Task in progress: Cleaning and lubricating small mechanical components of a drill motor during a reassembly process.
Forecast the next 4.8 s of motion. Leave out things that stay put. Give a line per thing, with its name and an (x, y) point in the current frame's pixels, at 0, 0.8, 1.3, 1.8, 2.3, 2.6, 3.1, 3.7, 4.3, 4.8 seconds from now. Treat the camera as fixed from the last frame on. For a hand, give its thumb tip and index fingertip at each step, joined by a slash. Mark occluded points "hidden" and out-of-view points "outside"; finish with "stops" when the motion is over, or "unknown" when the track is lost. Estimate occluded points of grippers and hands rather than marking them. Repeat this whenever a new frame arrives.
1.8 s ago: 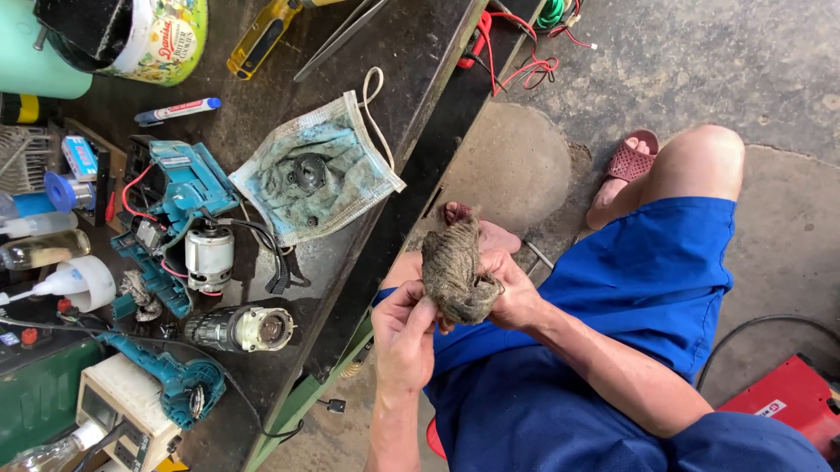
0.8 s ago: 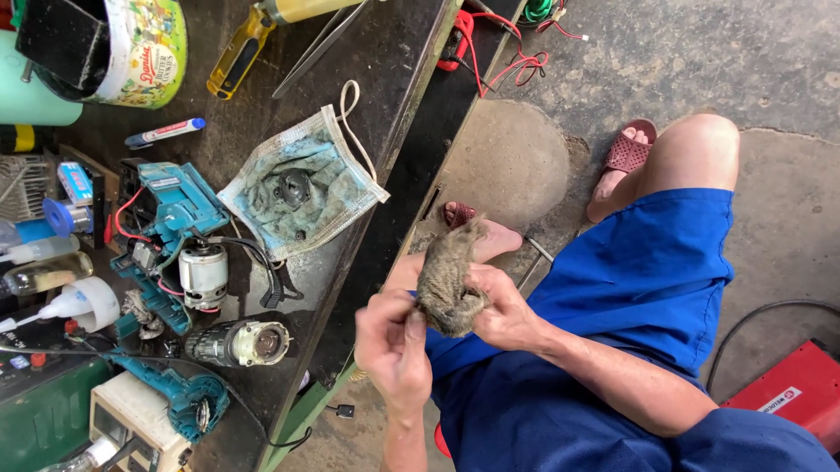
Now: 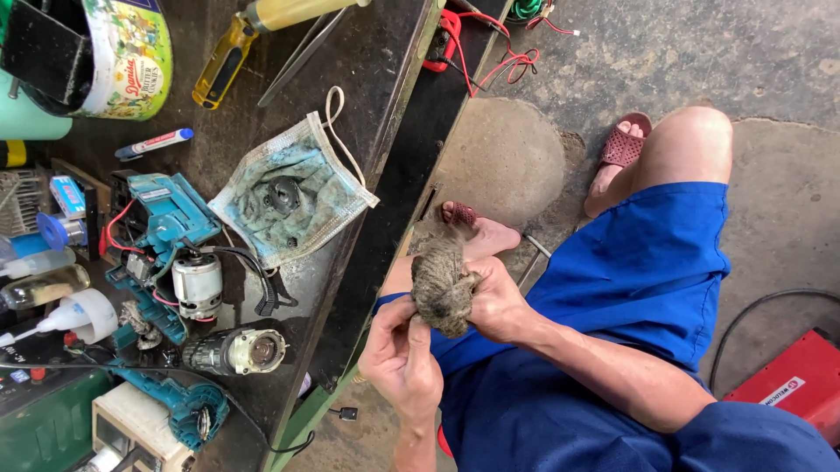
dirty grey rag: (442, 283) (438, 291) (446, 299) (440, 282) (442, 299) (438, 292) (440, 299) (444, 299) (444, 302) (440, 286)
left hand: (419, 314)/(420, 307) (404, 320)/(401, 307) (408, 324)/(410, 314) (409, 314)/(407, 301) (407, 328)/(405, 320) (404, 323)/(403, 313) (407, 327)/(405, 318) (416, 328)/(416, 323) (416, 337)/(412, 334) (410, 322)/(407, 314)
right hand: (437, 302)/(450, 311) (435, 321)/(432, 313) (441, 288)/(420, 285) (431, 303)/(431, 308) (438, 299)/(441, 311) (426, 317)/(424, 324) (430, 310)/(430, 324) (430, 302)/(433, 325) (433, 297)/(434, 301) (430, 303)/(426, 311)

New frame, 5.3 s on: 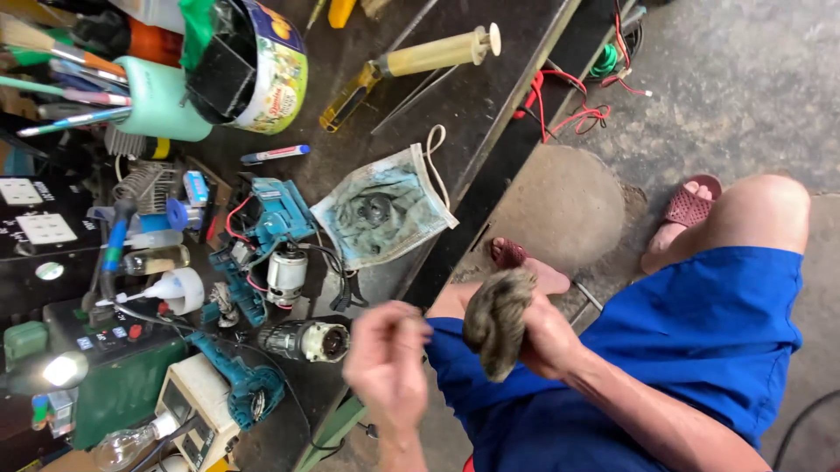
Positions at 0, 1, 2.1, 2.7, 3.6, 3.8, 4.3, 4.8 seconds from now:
dirty grey rag: (499, 317) (517, 289) (516, 289) (498, 302) (503, 310) (510, 302) (505, 320) (513, 314)
small metal gear: hidden hidden hidden (487, 312) hidden hidden (477, 336) hidden
left hand: (409, 320)/(410, 313) (357, 215)/(358, 204) (490, 328)/(490, 305) (494, 316)/(483, 305) (481, 335)/(485, 318) (486, 335)/(488, 318) (472, 340)/(482, 333) (485, 335)/(495, 351)
right hand: (491, 321)/(484, 304) (516, 292)/(504, 253) (504, 299)/(513, 315) (503, 315)/(498, 316) (491, 325)/(497, 346) (503, 318)/(514, 343) (499, 331)/(492, 346) (501, 330)/(502, 343)

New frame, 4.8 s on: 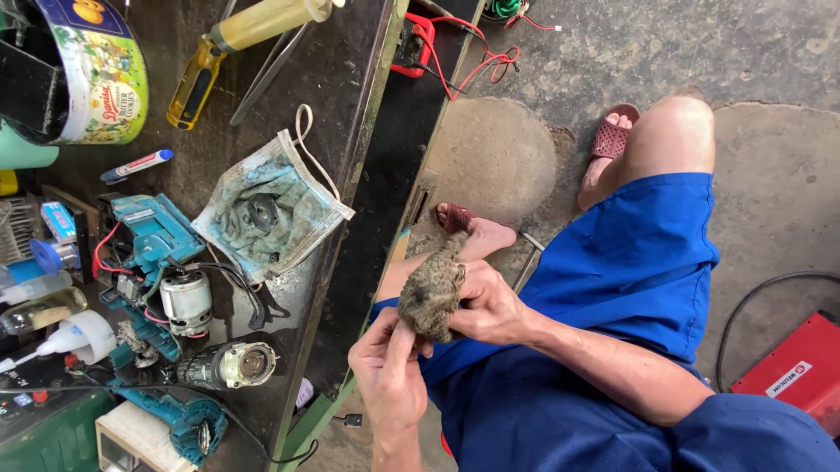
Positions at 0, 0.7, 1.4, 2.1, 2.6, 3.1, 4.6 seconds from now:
left hand: (411, 317)/(424, 332) (423, 319)/(412, 300) (397, 318)/(408, 315) (403, 320)/(415, 325) (417, 327)/(398, 325) (405, 329)/(411, 324) (371, 322)/(365, 314)
right hand: (421, 311)/(425, 324) (435, 298)/(417, 309) (421, 306)/(418, 309) (429, 306)/(420, 308) (424, 313)/(415, 318) (424, 311)/(423, 319) (406, 297)/(403, 296)

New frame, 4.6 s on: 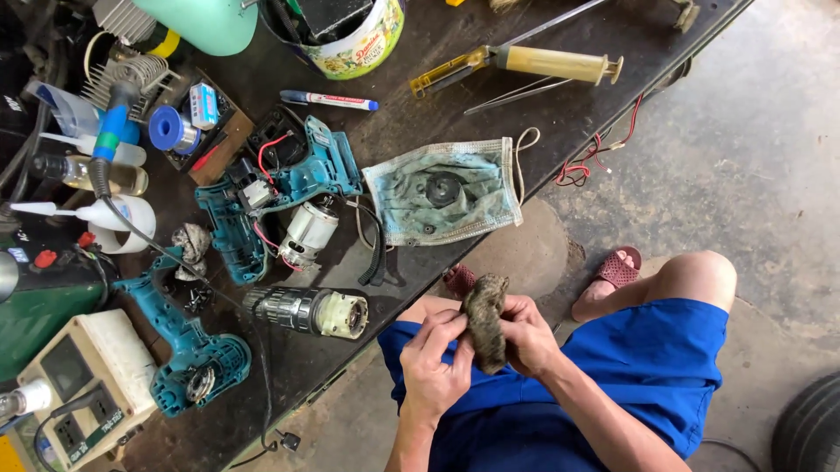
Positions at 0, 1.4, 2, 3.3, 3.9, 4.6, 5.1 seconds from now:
dirty grey rag: (486, 320) hidden hidden (508, 229) stops
worn wooden-handled brush: hidden outside hidden (655, 353) (626, 334) (646, 337) (652, 334)
small metal gear: hidden hidden (482, 340) (550, 332) (539, 328) (529, 327) (518, 328)
left hand: (468, 327)/(468, 317) (432, 301)/(432, 303) (480, 343)/(481, 337) (543, 333)/(549, 322) (535, 330)/(538, 318) (529, 330)/(535, 324) (518, 327)/(521, 326)
right hand: (478, 321)/(472, 320) (591, 174)/(585, 165) (706, 13)/(729, 49) (607, 323)/(615, 326) (594, 321)/(597, 320) (591, 319)/(599, 320) (593, 308)/(606, 308)

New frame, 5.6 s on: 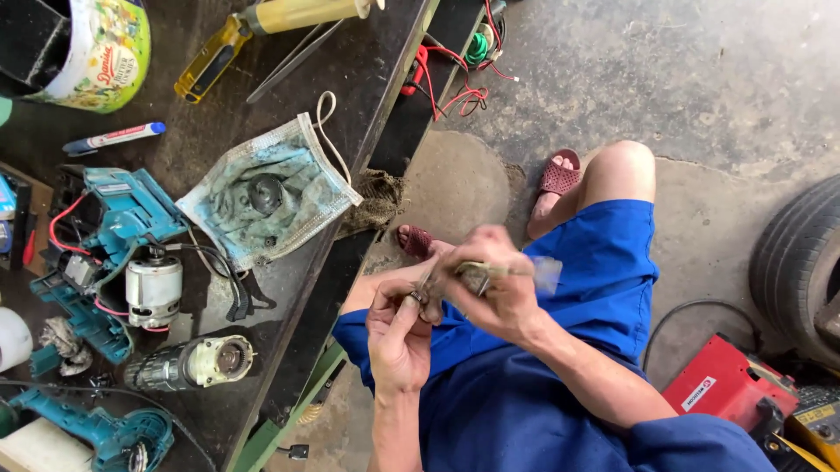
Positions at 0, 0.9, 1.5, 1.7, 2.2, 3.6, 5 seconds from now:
worn wooden-handled brush: (492, 274) (492, 294) (508, 256) (507, 255) (496, 254) (505, 259) (493, 281)
small metal gear: (416, 295) (405, 310) hidden hidden hidden hidden hidden
small metal gear: hidden hidden hidden hidden hidden (394, 299) (413, 307)
left hand: (412, 302)/(413, 295) (404, 311)/(409, 305) (295, 220)/(297, 213) (271, 228)/(272, 219) (274, 246)/(266, 232) (393, 301)/(394, 294) (412, 311)/(411, 305)
right hand: (440, 272)/(448, 271) (444, 269)/(445, 270) (449, 259)/(460, 252) (452, 258)/(463, 251) (443, 260)/(452, 254) (442, 287)/(452, 271) (441, 275)/(449, 275)

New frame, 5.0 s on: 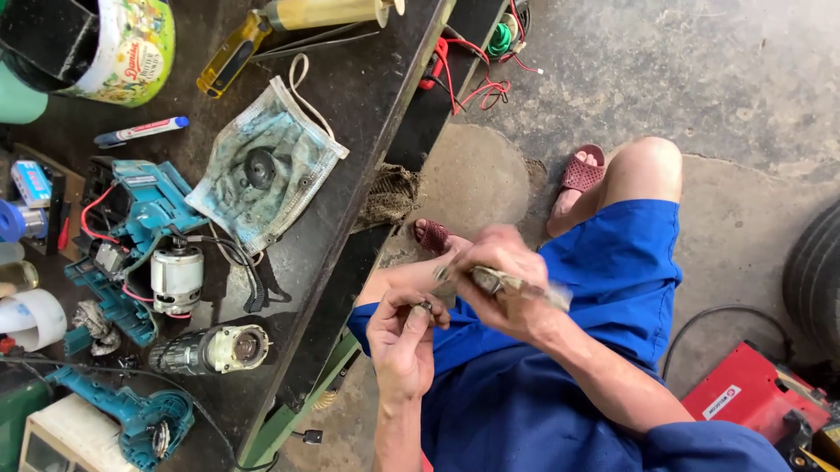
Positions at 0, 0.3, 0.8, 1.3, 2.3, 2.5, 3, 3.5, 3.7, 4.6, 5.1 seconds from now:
worn wooden-handled brush: (505, 283) (508, 284) (501, 295) (502, 309) (482, 254) (489, 248) (494, 253) (491, 225) (489, 226) (504, 233) (535, 276)
small metal gear: (425, 305) (419, 309) (421, 306) (420, 306) hidden hidden (388, 288) hidden hidden hidden hidden
left hand: (425, 309)/(424, 304) (422, 312)/(420, 306) (418, 309)/(418, 299) (417, 306)/(420, 295) (297, 293)/(303, 284) (281, 254)/(286, 231) (380, 291)/(385, 281) (286, 199)/(288, 186) (272, 207)/(267, 192) (253, 234)/(254, 230) (418, 297)/(420, 289)
right hand: (453, 276)/(461, 276) (453, 279)/(463, 274) (445, 286)/(451, 285) (439, 298)/(447, 295) (439, 268)/(444, 261) (444, 266)/(448, 260) (427, 269)/(432, 262) (451, 239)/(455, 234) (452, 238)/(456, 233) (454, 248)/(460, 240) (455, 299)/(473, 282)

